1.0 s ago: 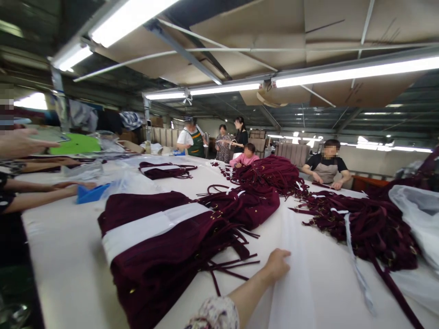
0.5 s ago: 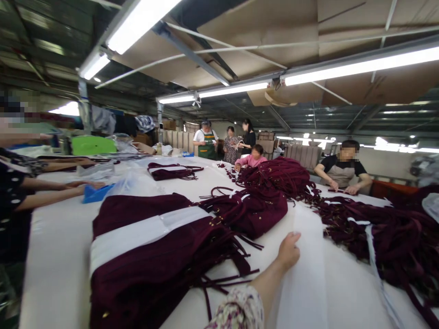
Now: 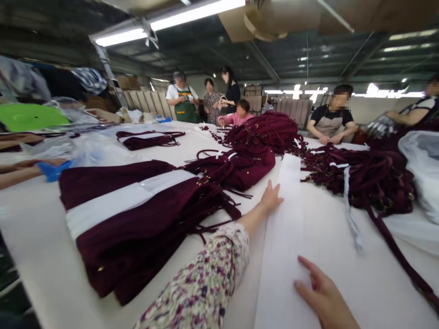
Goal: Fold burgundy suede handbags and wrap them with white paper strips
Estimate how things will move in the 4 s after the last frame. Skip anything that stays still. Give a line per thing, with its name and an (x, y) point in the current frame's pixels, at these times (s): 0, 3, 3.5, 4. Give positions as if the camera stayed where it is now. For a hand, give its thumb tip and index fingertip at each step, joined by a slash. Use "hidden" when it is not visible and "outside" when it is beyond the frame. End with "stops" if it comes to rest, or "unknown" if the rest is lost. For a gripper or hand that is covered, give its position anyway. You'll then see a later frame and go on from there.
burgundy suede handbag: (244, 168) hidden hidden (286, 207)
long white paper strip: (283, 247) (291, 244) (292, 244) (289, 291)
left hand: (282, 202)/(281, 187) (276, 277)/(288, 259) (274, 282)/(284, 260) (274, 281)/(285, 262)

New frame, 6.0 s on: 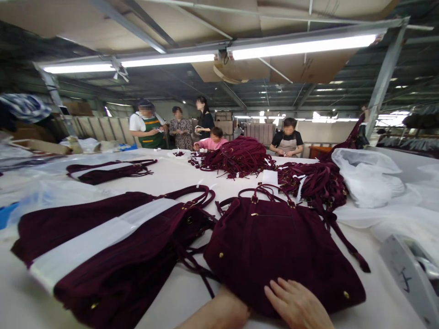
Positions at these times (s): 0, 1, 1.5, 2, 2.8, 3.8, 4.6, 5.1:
burgundy suede handbag: (281, 251) (278, 253) (275, 235) (276, 234) (272, 239) (273, 221) (278, 217) (278, 216)
right hand: (281, 308)/(266, 290) (294, 274)/(282, 272) (283, 199)/(285, 198) (288, 193)/(289, 188) (285, 201)/(286, 200) (284, 176)/(284, 178) outside outside

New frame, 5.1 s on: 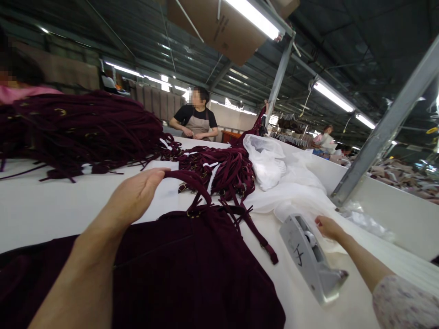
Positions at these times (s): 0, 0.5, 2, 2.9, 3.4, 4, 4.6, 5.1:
burgundy suede handbag: (171, 274) (165, 277) (104, 323) (144, 308) (142, 306) (133, 308) (130, 312) (132, 312)
small white paper strip: hidden hidden (205, 211) (187, 191) (179, 193) (175, 184) stops
left hand: (160, 173)/(168, 170) (161, 175)/(169, 170) (177, 202)/(184, 194) (165, 188)/(167, 188) (159, 188)/(159, 188) (149, 185)/(149, 185) (140, 186)/(144, 186) (143, 186)/(146, 186)
right hand: (315, 227)/(316, 225) (318, 207)/(320, 212) (181, 227)/(191, 220) (163, 197)/(166, 199) (162, 212)/(152, 201) (146, 191)/(159, 195) (146, 187)/(157, 188) (144, 184)/(153, 186)

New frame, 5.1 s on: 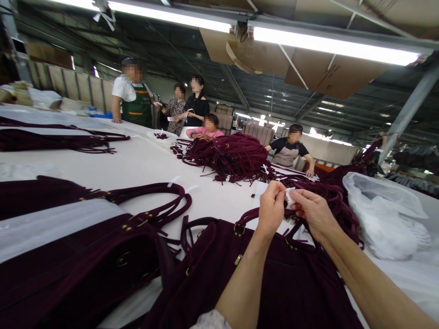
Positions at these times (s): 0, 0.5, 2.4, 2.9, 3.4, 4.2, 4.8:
burgundy suede handbag: (278, 281) (278, 283) (268, 288) (272, 292) outside outside outside
long white paper strip: (259, 192) (259, 192) (259, 192) (271, 214) (283, 312) outside (325, 310)
small white paper strip: (289, 196) (289, 196) (265, 195) stops
left hand: (285, 194)/(287, 194) (285, 194)/(288, 196) (260, 220)/(262, 222) (248, 206)/(249, 209) (266, 219)/(262, 220) outside outside
right hand: (290, 193)/(289, 196) (287, 190)/(290, 195) (269, 210)/(269, 207) (279, 204)/(279, 205) outside/(280, 311) outside outside

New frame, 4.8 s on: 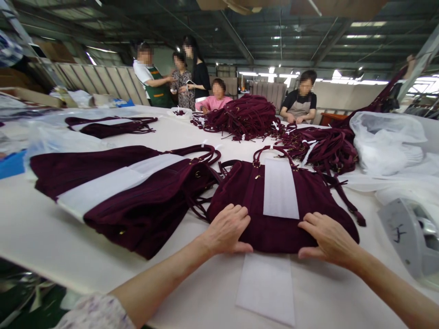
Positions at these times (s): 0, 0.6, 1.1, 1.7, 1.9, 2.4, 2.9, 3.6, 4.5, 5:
burgundy suede handbag: (278, 207) (276, 195) (276, 196) (274, 199) (275, 198) (271, 193) (268, 191) stops
left hand: (254, 252)/(246, 226) (254, 202)/(250, 194) (269, 211)/(264, 195) (263, 205)/(260, 207) (262, 207)/(259, 209) (259, 204)/(257, 207) (259, 199)/(260, 203) (282, 206)/(280, 209) (281, 206)/(279, 209) (273, 216)/(279, 213)
right hand: (298, 254)/(300, 230) (290, 211)/(296, 204) (291, 205)/(300, 206) (321, 220)/(306, 212) (332, 224)/(307, 214) (339, 222)/(325, 209) (330, 212)/(325, 214) unknown

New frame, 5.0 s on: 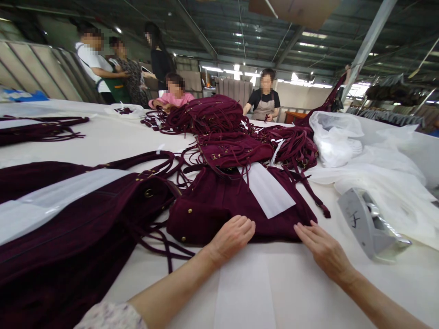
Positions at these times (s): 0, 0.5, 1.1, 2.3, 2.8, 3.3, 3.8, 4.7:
burgundy suede handbag: (240, 206) (241, 207) (240, 207) (252, 219) (254, 218) (254, 218) (253, 217) (256, 213)
left hand: (250, 234)/(256, 229) (265, 233)/(261, 230) (274, 245)/(293, 238) (199, 238)/(194, 207) (186, 234)/(180, 221) (181, 233)/(193, 221) (174, 245)/(183, 244) (244, 218)/(244, 201)
right hand: (311, 241)/(295, 227) (309, 251)/(296, 234) (292, 202)/(288, 178) (259, 218)/(255, 199) (254, 225)/(249, 203) (248, 234)/(244, 209) (247, 241)/(241, 215) (245, 245)/(234, 233)

